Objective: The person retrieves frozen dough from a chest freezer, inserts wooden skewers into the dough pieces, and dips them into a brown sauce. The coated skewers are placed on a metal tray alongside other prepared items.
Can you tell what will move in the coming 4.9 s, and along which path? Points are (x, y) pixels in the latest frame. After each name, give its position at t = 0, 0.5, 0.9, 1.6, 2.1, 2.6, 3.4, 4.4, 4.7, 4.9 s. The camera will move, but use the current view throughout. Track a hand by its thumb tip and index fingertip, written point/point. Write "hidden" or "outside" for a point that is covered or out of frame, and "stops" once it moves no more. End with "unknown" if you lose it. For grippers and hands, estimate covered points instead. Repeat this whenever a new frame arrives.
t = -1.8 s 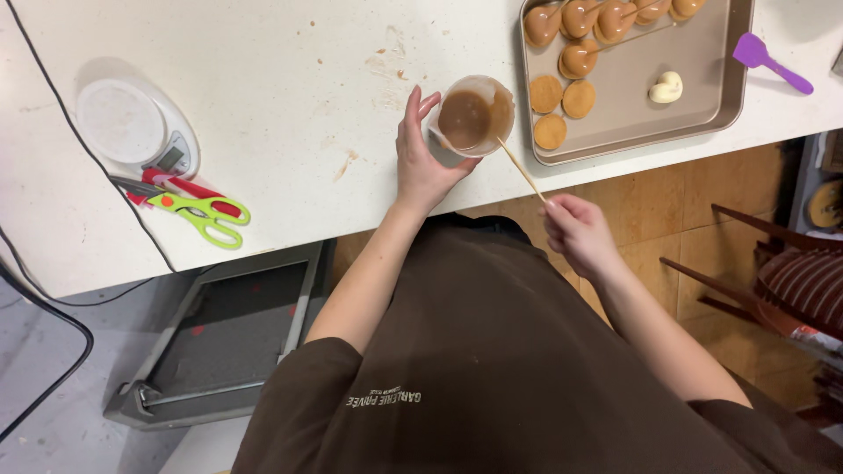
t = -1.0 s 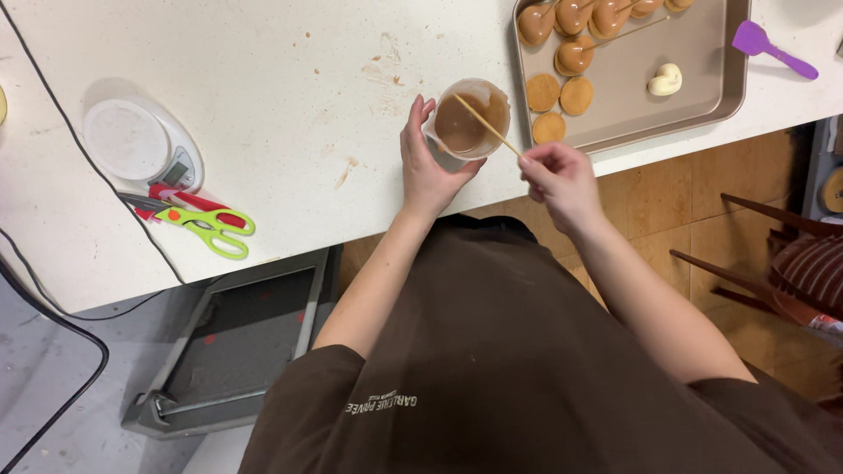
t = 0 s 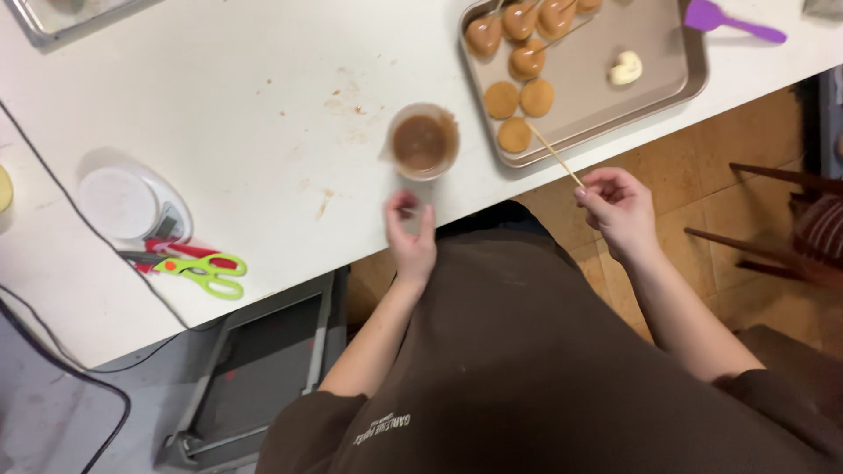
wooden skewer: (557, 157) (664, 112) (726, 76) (689, 69) (671, 72) (689, 49) (439, 143) (461, 115) (445, 123) (434, 134)
heart-shaped dough piece: (624, 68) (624, 68) (624, 68) (624, 68) (623, 68) (620, 52) (420, 148) (418, 132) (417, 140) (417, 143)
left hand: (442, 205)/(419, 184) (642, 109)/(658, 114) (682, 98)/(700, 101) (658, 90)/(676, 87) (639, 92)/(651, 90) (655, 56)/(674, 56) (244, 265)/(292, 235) (256, 215)/(305, 202) stops
right hand: (579, 191)/(583, 187) (690, 131)/(682, 113) (816, 49)/(759, 83) (754, 34)/(723, 68) (717, 39)/(699, 67) (730, 37)/(721, 41) (444, 149)/(436, 145) (463, 99)/(469, 116) (448, 111)/(455, 125) (430, 134)/(435, 136)

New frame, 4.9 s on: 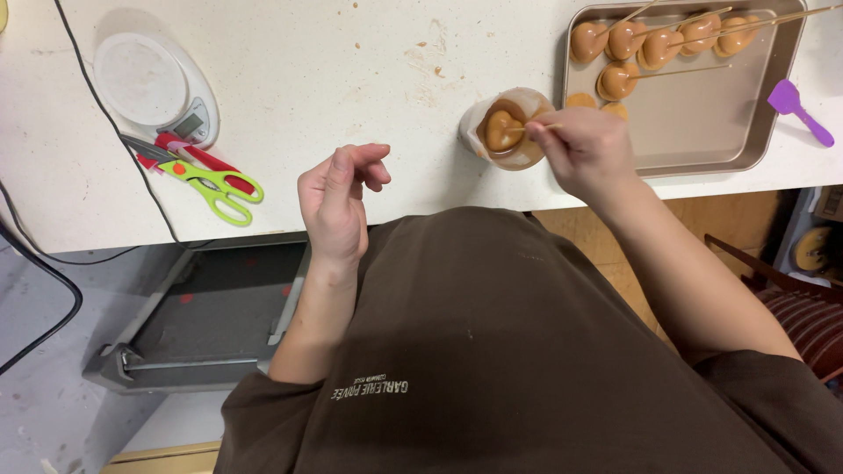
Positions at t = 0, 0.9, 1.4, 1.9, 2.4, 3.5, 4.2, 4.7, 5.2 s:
wooden skewer: (535, 128) (590, 117) (543, 129) (550, 128) (558, 128) (608, 126) (607, 124) (610, 126) (634, 124)
heart-shaped dough piece: (502, 129) (525, 120) (497, 130) (500, 129) (504, 128) (526, 130) (538, 130) (553, 128) (578, 123)
left hand: (341, 152)/(384, 154) (349, 156)/(389, 159) (352, 163)/(389, 164) (343, 156)/(380, 157) (347, 154)/(385, 156) (371, 176)/(404, 175) stops
right hand: (531, 126)/(535, 129) (599, 103)/(593, 120) (546, 127)/(545, 131) (515, 143)/(508, 139) (563, 125)/(566, 131) (633, 113)/(618, 127) (624, 115)/(618, 128) (622, 119)/(628, 124) (648, 117)/(652, 123)

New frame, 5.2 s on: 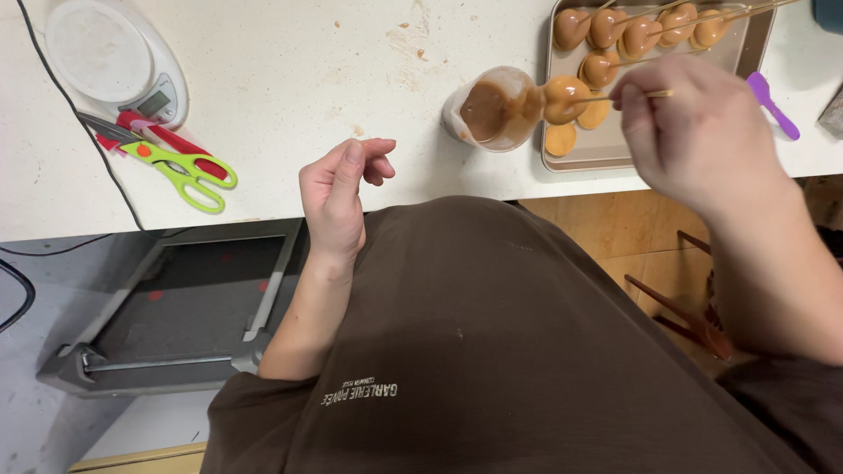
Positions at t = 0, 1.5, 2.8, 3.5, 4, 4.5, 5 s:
wooden skewer: (620, 97) (610, 85) (605, 90) (663, 92) (622, 88) (585, 101) (571, 104)
heart-shaped dough piece: (564, 100) (558, 95) (545, 98) (581, 96) (526, 95) (512, 108) (504, 108)
right hand: (634, 90)/(638, 96) (613, 73)/(624, 83) (608, 73)/(619, 85) (682, 86)/(676, 106) (634, 75)/(633, 91) (599, 96)/(593, 100) (506, 127)/(496, 125)

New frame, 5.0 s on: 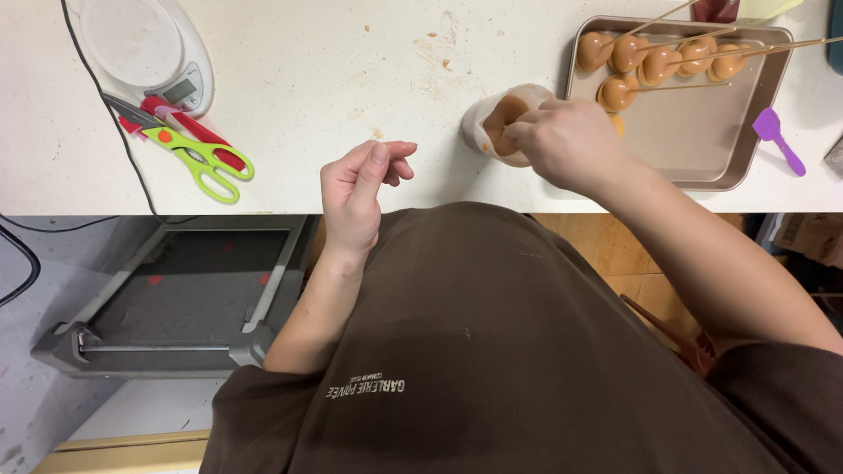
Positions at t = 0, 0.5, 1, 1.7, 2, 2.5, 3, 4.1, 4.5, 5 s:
wooden skewer: (596, 126) (583, 128) (572, 117) (569, 123) (567, 126) (640, 113) (618, 116) (604, 122) (600, 124) (616, 117)
heart-shaped dough piece: (531, 125) (523, 124) (516, 121) (505, 134) (514, 127) (546, 115) (540, 118) (507, 131) (533, 121) (547, 115)
right hand: (526, 142)/(516, 139) (586, 124)/(593, 129) (579, 121)/(579, 118) (524, 133)/(522, 128) (570, 126)/(576, 132) (660, 102)/(652, 122) (635, 108)/(634, 123) (524, 130)/(522, 123) (611, 120)/(614, 130) (631, 108)/(630, 125)

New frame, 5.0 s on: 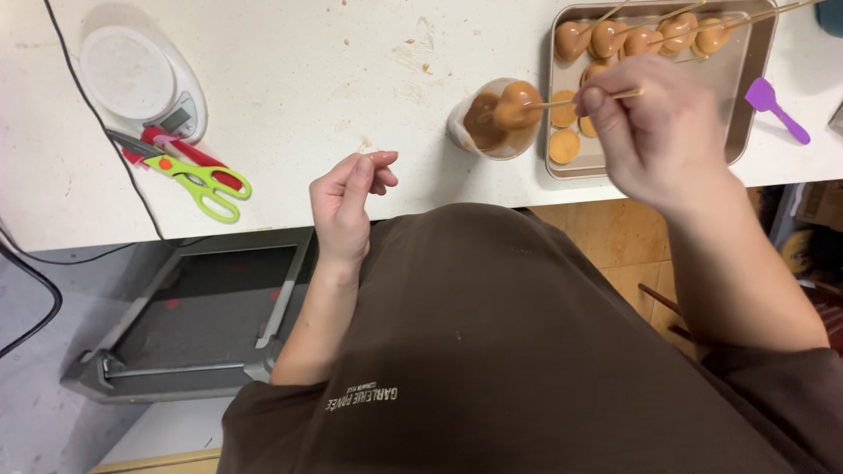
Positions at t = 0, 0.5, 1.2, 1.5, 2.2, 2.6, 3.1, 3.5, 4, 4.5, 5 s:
wooden skewer: (584, 100) (595, 96) (565, 96) (591, 112) (615, 110) (617, 100) (620, 86) (623, 74) (614, 86) (610, 98) (615, 77)
heart-shaped dough piece: (516, 105) (515, 108) (509, 109) (520, 119) (525, 122) (508, 112) (511, 115) (537, 125) (564, 118) (576, 120) (537, 118)
left hand: (367, 160)/(395, 159) (369, 161)/(394, 160) (381, 164)/(402, 162) (379, 164)/(400, 161) (403, 168)/(404, 139) (438, 184)/(399, 151) (469, 174)/(432, 140) (447, 196)/(410, 163) (429, 199)/(397, 167) (425, 177)/(396, 144) (444, 180)/(409, 148)
right hand: (597, 90)/(599, 107) (614, 75)/(606, 96) (573, 88)/(583, 99) (603, 101)/(600, 111) (638, 95)/(631, 114) (618, 52)/(606, 60) (630, 32)/(620, 44) (654, 44)/(635, 67) (633, 74)/(626, 78) (624, 91)/(622, 89) (639, 48)/(630, 71)

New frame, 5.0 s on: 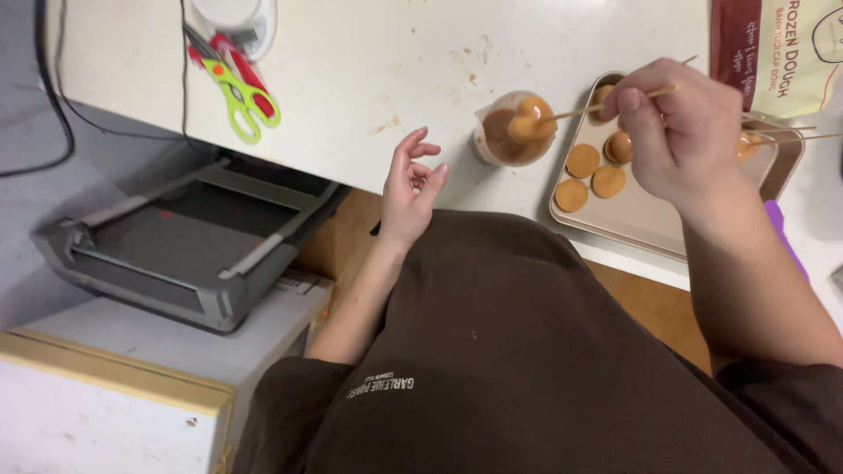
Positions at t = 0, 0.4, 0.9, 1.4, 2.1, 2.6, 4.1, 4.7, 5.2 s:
wooden skewer: (606, 105) (583, 108) (582, 112) (592, 116) (656, 100) (582, 109) (599, 97) (600, 95) (659, 90)
heart-shaped dough piece: (531, 121) (534, 127) (540, 129) (554, 132) (564, 121) (537, 124) (549, 119) (563, 118) (598, 113)
left hand: (442, 170)/(423, 131) (445, 172)/(424, 134) (447, 173)/(428, 134) (448, 175)/(429, 136) (452, 177)/(432, 137) stops
right hand: (631, 85)/(620, 104) (599, 90)/(600, 107) (590, 102)/(596, 112) (592, 111)/(600, 114) (666, 92)/(671, 115) (585, 97)/(597, 109) (610, 81)/(604, 101) (607, 80)/(609, 98) (669, 72)/(671, 94)

